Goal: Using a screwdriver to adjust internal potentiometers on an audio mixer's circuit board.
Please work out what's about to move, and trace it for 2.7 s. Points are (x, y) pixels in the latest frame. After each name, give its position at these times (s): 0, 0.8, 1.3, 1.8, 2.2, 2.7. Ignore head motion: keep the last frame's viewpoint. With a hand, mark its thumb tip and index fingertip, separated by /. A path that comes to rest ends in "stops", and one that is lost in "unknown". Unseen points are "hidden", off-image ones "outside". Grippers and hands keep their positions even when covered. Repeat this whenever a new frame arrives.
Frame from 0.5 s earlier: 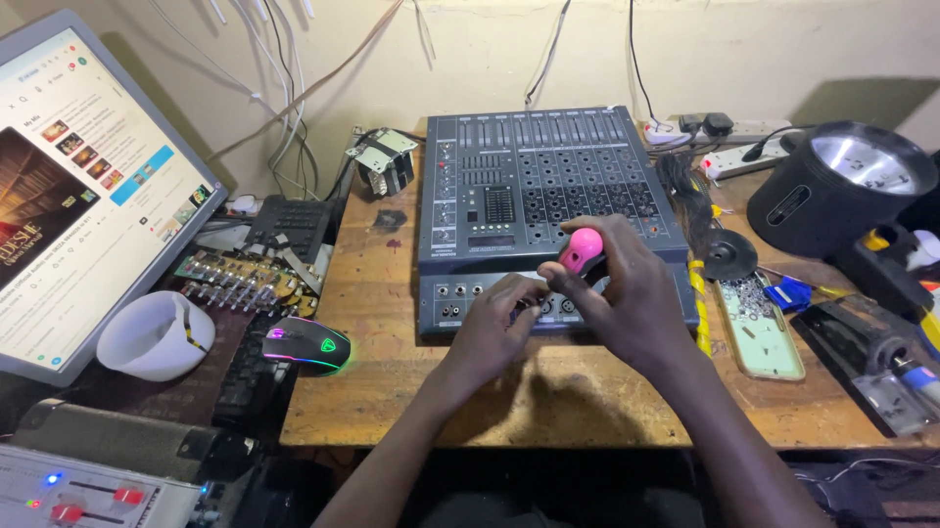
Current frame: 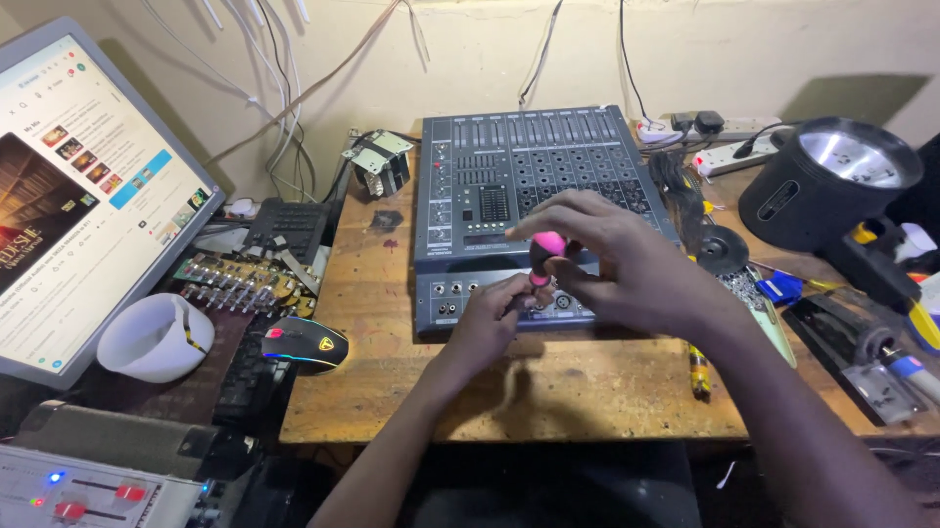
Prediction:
pink and black screwdriver: (543, 261) (529, 265) (531, 269) (540, 278) (516, 277) (536, 274)
right hand: (552, 271)/(508, 242) (515, 266)/(537, 245) (541, 270)/(525, 252) (544, 278)/(533, 267) (504, 297)/(519, 278) (501, 266)/(563, 261)

